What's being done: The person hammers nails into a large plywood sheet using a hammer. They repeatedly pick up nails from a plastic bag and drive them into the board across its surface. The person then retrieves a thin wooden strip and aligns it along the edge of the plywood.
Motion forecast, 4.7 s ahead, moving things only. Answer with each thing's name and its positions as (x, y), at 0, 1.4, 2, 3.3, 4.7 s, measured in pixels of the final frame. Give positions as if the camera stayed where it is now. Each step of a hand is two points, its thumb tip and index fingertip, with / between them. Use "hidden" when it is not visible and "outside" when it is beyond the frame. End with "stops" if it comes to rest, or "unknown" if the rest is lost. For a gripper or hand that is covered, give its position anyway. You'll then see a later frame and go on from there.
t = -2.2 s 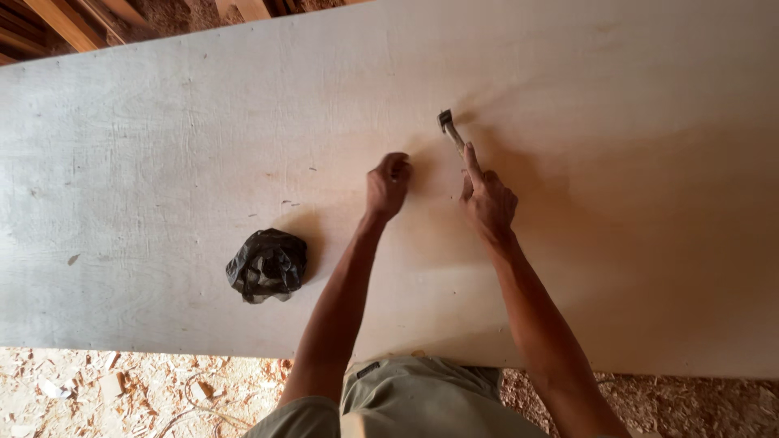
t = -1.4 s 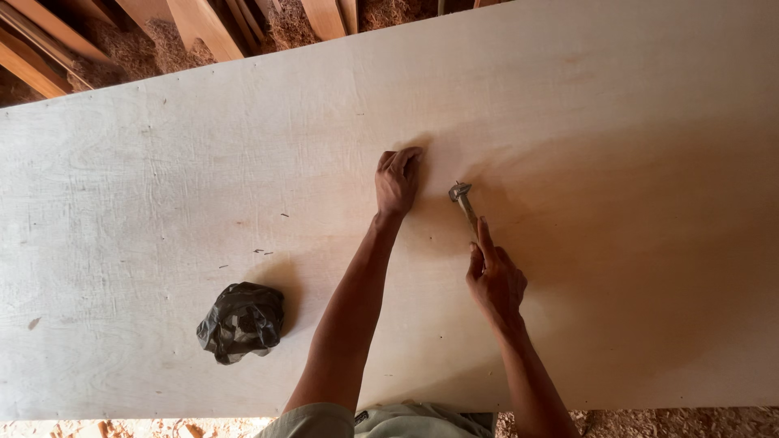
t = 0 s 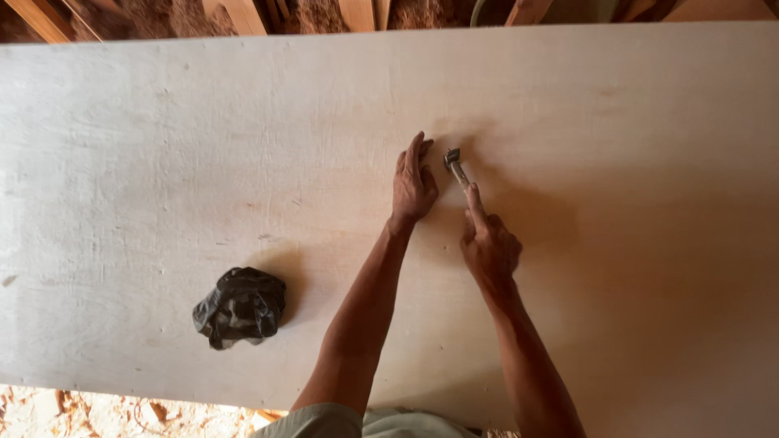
wooden-handled hammer: (464, 183) (460, 189) (459, 175) (485, 144) (476, 86)
small steel nail: hidden (264, 204) (290, 195) (434, 84) hidden
left hand: (422, 169)/(419, 135) (261, 197)/(260, 193) (287, 195)/(284, 188) (429, 89)/(433, 85) (417, 95)/(415, 61)
right hand: (469, 214)/(478, 185) (462, 217)/(467, 188) (461, 206)/(467, 174) (486, 175)/(496, 145) (470, 119)/(481, 88)

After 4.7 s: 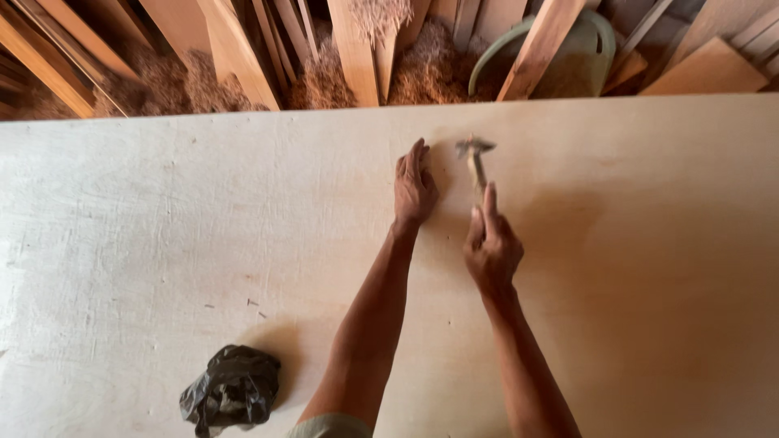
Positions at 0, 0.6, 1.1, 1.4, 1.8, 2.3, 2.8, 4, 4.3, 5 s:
wooden-handled hammer: (480, 178) (461, 183) (480, 189) (471, 188) (462, 187) (468, 193) (478, 205) (492, 207) (484, 196) (376, 135)
small steel nail: outside outside outside outside outside outside outside (344, 125) hidden hidden
left hand: (421, 171)/(420, 141) (423, 169)/(418, 142) (442, 186)/(435, 164) (453, 422)/(456, 410) outside outside outside (343, 125)/(342, 121) (342, 123)/(342, 120) (332, 123)/(331, 108)
right hand: (474, 208)/(485, 181) (466, 217)/(470, 184) (431, 211)/(433, 184) (429, 210)/(428, 183) (471, 216)/(474, 187) (472, 227)/(478, 195) (472, 231)/(490, 203) (484, 234)/(504, 212) (477, 223)/(495, 201) (381, 158)/(386, 138)

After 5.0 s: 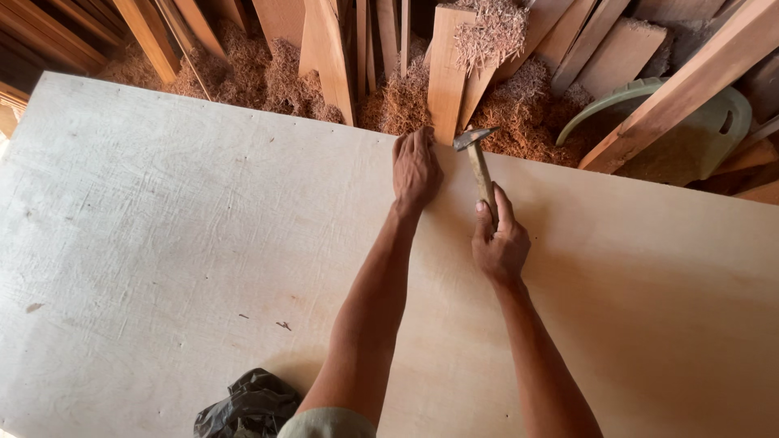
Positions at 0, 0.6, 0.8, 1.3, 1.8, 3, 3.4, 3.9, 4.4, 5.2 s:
wooden-handled hammer: (482, 176) (493, 173) (497, 172) (503, 165) (493, 164) (495, 154) (479, 168) (552, 267) (575, 338) (581, 341)
left hand: (425, 145)/(427, 127) (444, 136)/(452, 118) (454, 142)/(454, 126) (459, 147)/(459, 149) (460, 150)/(457, 131) (438, 141)/(448, 115) (436, 142)/(448, 112) (460, 150)/(452, 142) (446, 331)/(429, 287) (253, 291)/(248, 290)
right hand: (481, 202)/(492, 181) (488, 202)/(501, 181) (491, 201)/(504, 181) (496, 198)/(508, 180) (493, 195)/(509, 169) (491, 190)/(505, 159) (487, 201)/(497, 172) (560, 296)/(566, 265) (587, 373)/(594, 359) (590, 374)/(601, 358)

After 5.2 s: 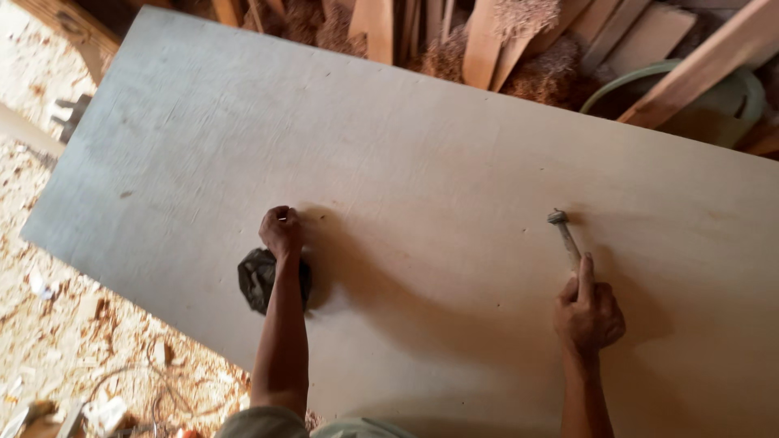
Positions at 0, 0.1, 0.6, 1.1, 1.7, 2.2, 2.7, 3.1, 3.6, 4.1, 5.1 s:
wooden-handled hammer: (572, 247) (571, 246) (564, 245) (560, 243) (596, 133) (557, 114) (559, 108) (551, 101) (552, 99) (559, 99) (618, 231)
small steel nail: (284, 219) (310, 216) (527, 117) hidden hidden (536, 106) (531, 102) (530, 98) (529, 101) hidden hidden
left hand: (291, 210)/(287, 210) (312, 198)/(308, 198) (527, 116)/(527, 115) (535, 104)/(535, 103) (534, 106)/(535, 104) (531, 105)/(528, 94) (524, 103)/(522, 95) (528, 103)/(525, 94) (522, 108)/(515, 78) (516, 110)/(509, 78) (523, 113)/(517, 90)
right hand: (578, 275)/(588, 259) (582, 273)/(589, 256) (574, 273)/(581, 249) (571, 272)/(581, 248) (581, 161)/(599, 141) (554, 143)/(571, 122) (556, 138)/(573, 116) (548, 132)/(564, 109) (551, 134)/(570, 110) (555, 136)/(576, 103) (619, 266)/(634, 241)

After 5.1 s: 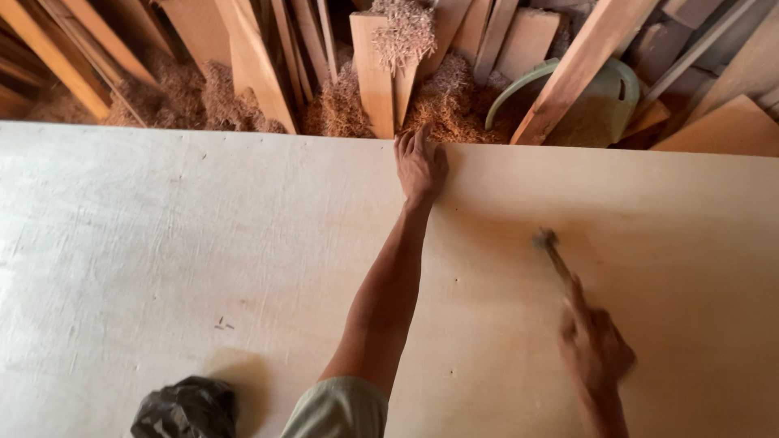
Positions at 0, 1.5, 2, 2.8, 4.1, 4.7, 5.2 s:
wooden-handled hammer: (560, 265) (590, 315) (604, 320) (583, 318) (583, 263) (538, 155) (562, 146)
black plastic bag of nails: (185, 412) outside (391, 345) (416, 340) stops
small steel nail: hidden (340, 307) (340, 307) (353, 265) (510, 144) (510, 145) hidden
left hand: (438, 149)/(426, 126) (264, 392)/(217, 372) (414, 377)/(384, 345) (353, 263)/(346, 259) (509, 145)/(507, 141) (499, 144)/(495, 137) (490, 144)/(483, 119)
right hand: (570, 302)/(578, 277) (597, 357)/(609, 342) (609, 353)/(623, 336) (597, 350)/(605, 332) (584, 299)/(600, 277) (545, 191)/(556, 166) (562, 178)/(584, 148)

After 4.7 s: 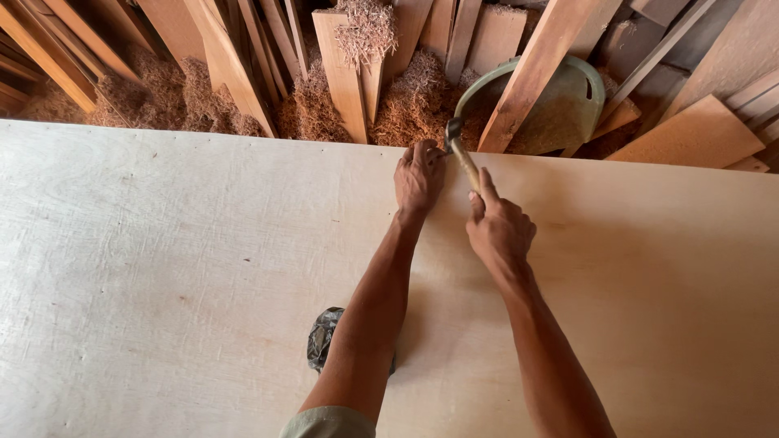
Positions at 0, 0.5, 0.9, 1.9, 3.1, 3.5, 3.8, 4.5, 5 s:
wooden-handled hammer: (469, 164) (480, 157) (465, 165) (551, 291) (545, 292) (544, 287) (542, 284) (543, 179) (544, 174)
small steel nail: (399, 308) (399, 308) (399, 308) (399, 308) (499, 173) (512, 168) stops
left hand: (437, 152)/(432, 144) (427, 152)/(420, 127) (426, 148)/(422, 127) (363, 280)/(359, 276) (488, 167)/(490, 162) (501, 165)/(503, 160) (503, 164)/(503, 159) (501, 167)/(497, 149) (499, 170)/(492, 144)
right hand: (475, 201)/(487, 175) (482, 190)/(500, 160) (475, 205)/(483, 173) (551, 328)/(564, 302) (547, 326)/(562, 300) (546, 322)/(562, 295) (544, 320)/(559, 293) (542, 213)/(560, 185) (545, 214)/(559, 183)

